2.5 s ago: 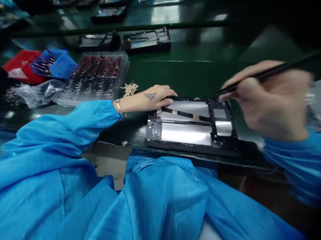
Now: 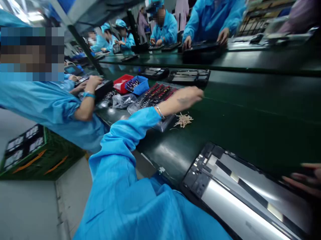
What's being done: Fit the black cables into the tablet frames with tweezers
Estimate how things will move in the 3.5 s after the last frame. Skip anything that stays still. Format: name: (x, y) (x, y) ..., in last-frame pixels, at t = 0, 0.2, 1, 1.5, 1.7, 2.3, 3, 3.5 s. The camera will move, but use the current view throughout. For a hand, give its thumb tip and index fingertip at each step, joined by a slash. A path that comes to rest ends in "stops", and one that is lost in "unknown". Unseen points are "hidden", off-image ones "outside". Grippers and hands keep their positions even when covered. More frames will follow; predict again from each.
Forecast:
black tweezers: hidden hidden (280, 170) (308, 163) outside (293, 167) (302, 165) outside
thin black flex cable: hidden hidden hidden (273, 145) (285, 141) (257, 154) (261, 161) (279, 140)
beige adhesive backing strip: hidden hidden hidden (274, 136) (288, 136) (244, 134) hidden hidden
left hand: (198, 100)/(201, 101) (163, 88)/(165, 87) (205, 96)/(209, 100) (253, 193)/(258, 188) (275, 171)/(273, 163) (229, 125)/(219, 127) (203, 120)/(210, 114) (282, 157)/(250, 158)

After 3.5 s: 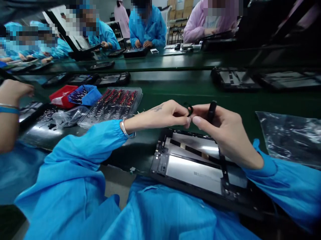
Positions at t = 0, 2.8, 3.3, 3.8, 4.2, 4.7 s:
black tweezers: (211, 113) (205, 124) (216, 116) (238, 104) (225, 110) (232, 132)
black tablet frame with silver interior: (236, 79) (206, 70) (207, 107) (206, 109) stops
thin black flex cable: (190, 112) (184, 134) (195, 118) (206, 108) (198, 102) (199, 127)
left hand: (194, 122)/(183, 130) (208, 61)/(202, 62) (199, 92)/(205, 92) (205, 117)/(189, 113) (204, 103)/(193, 113) (184, 129)/(185, 128)
right hand: (191, 119)/(189, 114) (189, 127)/(189, 130) (195, 121)/(197, 124) (211, 105)/(214, 108) (203, 110)/(200, 109) (208, 129)/(210, 133)

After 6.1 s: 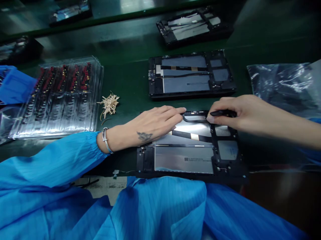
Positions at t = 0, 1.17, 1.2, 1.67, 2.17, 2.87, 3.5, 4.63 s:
black tweezers: (223, 113) (219, 114) (219, 114) (215, 114) (224, 130) (254, 180) hidden hidden
black tablet frame with silver interior: (190, 143) (190, 143) (190, 143) (190, 143) (185, 141) (206, 142) hidden hidden
thin black flex cable: (195, 120) (195, 118) (195, 118) (196, 117) (200, 111) (215, 94) hidden hidden
left hand: (172, 124)/(175, 124) (173, 124)/(185, 118) (173, 124)/(186, 118) (177, 123)/(190, 117) (194, 113)/(194, 112) (206, 86)/(213, 79) unknown
right hand: (206, 118)/(207, 119) (207, 118)/(214, 122) stops

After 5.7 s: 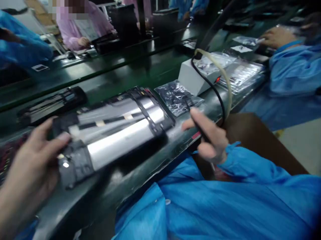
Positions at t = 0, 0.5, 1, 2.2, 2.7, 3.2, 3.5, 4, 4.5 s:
black tweezers: (200, 128) (215, 101) (206, 103) (287, 112) outside (154, 102) (133, 118) stops
black tablet frame with silver interior: (115, 133) (95, 116) (74, 98) stops
right hand: (203, 155)/(188, 112) (203, 104)/(203, 101) (195, 105)/(194, 103) (308, 108)/(282, 111) outside/(311, 112) (134, 115)/(137, 116) (127, 125)/(128, 128) stops

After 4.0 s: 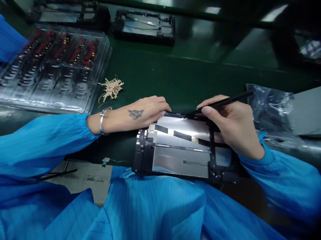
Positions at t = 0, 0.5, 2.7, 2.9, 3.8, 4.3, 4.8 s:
black tweezers: (220, 104) (221, 104) (204, 109) (203, 105) (201, 107) (205, 98) (232, 87)
thin black flex cable: hidden hidden hidden (181, 97) (178, 105) (181, 98) (197, 75)
left hand: (166, 113)/(169, 115) (166, 113)/(169, 115) (84, 7)/(98, 14) (184, 140)/(185, 130) (158, 81)/(155, 88) (95, 75)/(110, 74) (205, 99)/(185, 110)
right hand: (200, 106)/(198, 109) (202, 106)/(199, 110) (197, 96)/(184, 105) (184, 95)/(182, 108) (180, 107)/(178, 110) (180, 102)/(180, 103) (197, 92)/(194, 84)

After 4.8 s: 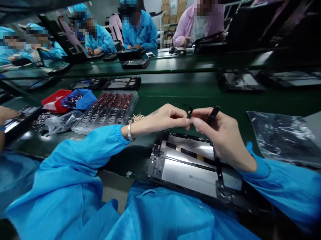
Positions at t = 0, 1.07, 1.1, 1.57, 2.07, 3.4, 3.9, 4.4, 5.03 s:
black tweezers: (212, 117) hidden hidden hidden (212, 129) (224, 122) (264, 126) (274, 123) (229, 143)
black tablet frame with silver interior: (241, 80) (241, 80) (241, 80) (241, 80) (241, 80) (241, 80) (210, 71) (199, 68) (191, 110)
thin black flex cable: (189, 112) hidden hidden hidden (178, 140) (200, 104) (231, 107) (227, 103) (202, 144)
left hand: (196, 125)/(186, 133) (147, 125)/(151, 128) (138, 130)/(141, 133) (127, 176)/(129, 174) (171, 142)/(165, 134) (210, 106)/(214, 107) unknown

